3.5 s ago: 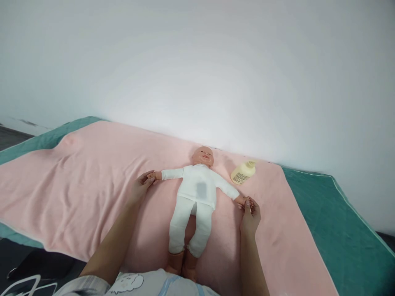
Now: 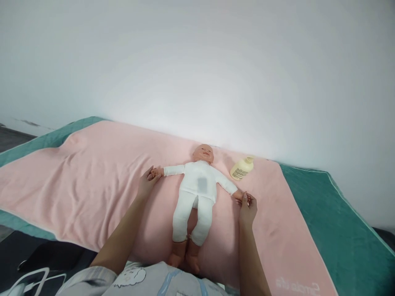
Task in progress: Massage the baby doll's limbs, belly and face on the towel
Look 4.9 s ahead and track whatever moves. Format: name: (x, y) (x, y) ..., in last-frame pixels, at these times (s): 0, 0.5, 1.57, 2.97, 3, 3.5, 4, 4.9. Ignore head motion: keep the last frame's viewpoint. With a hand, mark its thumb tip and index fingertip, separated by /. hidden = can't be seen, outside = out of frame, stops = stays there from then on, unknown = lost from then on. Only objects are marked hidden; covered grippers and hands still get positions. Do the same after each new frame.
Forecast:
left hand: (161, 174)/(154, 165) (156, 183)/(149, 177) (165, 257)/(168, 246) (186, 235)/(189, 218) (185, 240)/(188, 222) (173, 267)/(182, 257) (170, 255)/(177, 245) (185, 210)/(188, 199)
right hand: (245, 192)/(245, 192) (245, 194)/(244, 194) (242, 195)/(247, 192) (231, 191)/(235, 183) (234, 191)/(238, 183) (241, 195)/(242, 196) (242, 194)/(245, 191) (209, 195)/(202, 187)

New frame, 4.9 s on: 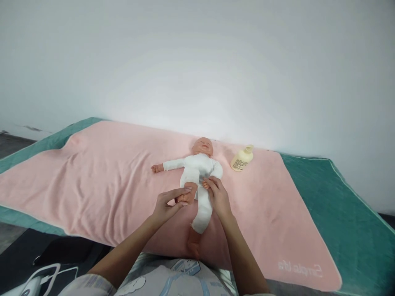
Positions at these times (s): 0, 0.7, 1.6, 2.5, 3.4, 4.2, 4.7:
left hand: (186, 200)/(189, 190) (175, 254)/(182, 241) (171, 226)/(177, 218) (183, 206)/(187, 192) (177, 250)/(185, 239) (180, 216)/(184, 205) (182, 202)/(184, 189)
right hand: (210, 186)/(203, 178) (246, 183)/(246, 185) (240, 178)/(243, 176) (211, 183)/(208, 176) (243, 185)/(244, 185) (213, 183)/(209, 173) (205, 185)/(199, 178)

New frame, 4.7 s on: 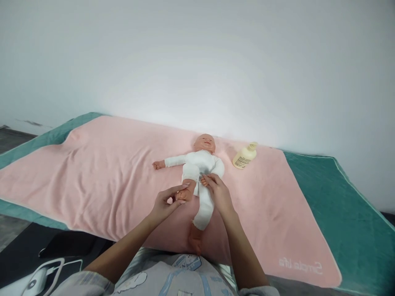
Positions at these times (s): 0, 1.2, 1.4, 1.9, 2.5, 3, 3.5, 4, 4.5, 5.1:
left hand: (184, 199)/(185, 186) (179, 245)/(186, 235) (175, 239)/(182, 230) (180, 207)/(182, 196) (177, 210)/(180, 198) (176, 242)/(185, 234) (174, 239)/(182, 230) (179, 208)/(182, 196) (181, 194)/(183, 183) (180, 237)/(189, 230)
right hand: (207, 182)/(201, 175) (246, 182)/(246, 185) (246, 179)/(246, 179) (210, 181)/(207, 173) (224, 175)/(226, 168) (247, 179)/(247, 180) (246, 178)/(248, 178) (214, 181)/(211, 172) (211, 182)/(206, 174) (246, 178)/(247, 180)

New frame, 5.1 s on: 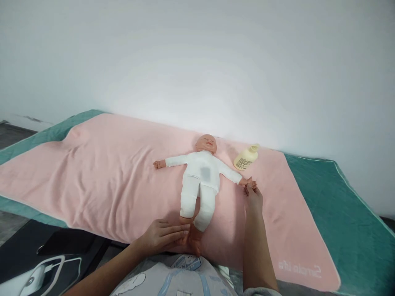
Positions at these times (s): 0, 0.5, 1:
left hand: (180, 238)/(190, 231) (180, 248)/(189, 239) (178, 217)/(181, 204)
right hand: (248, 180)/(248, 182) (247, 182)/(247, 184) (220, 180)/(221, 172)

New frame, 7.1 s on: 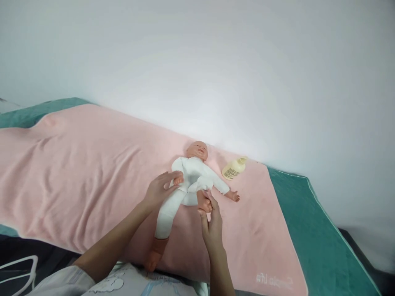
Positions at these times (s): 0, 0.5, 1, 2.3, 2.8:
right hand: (201, 208)/(206, 191) (191, 256)/(192, 240) (186, 261)/(186, 246) (205, 214)/(214, 197) (187, 247)/(186, 237)

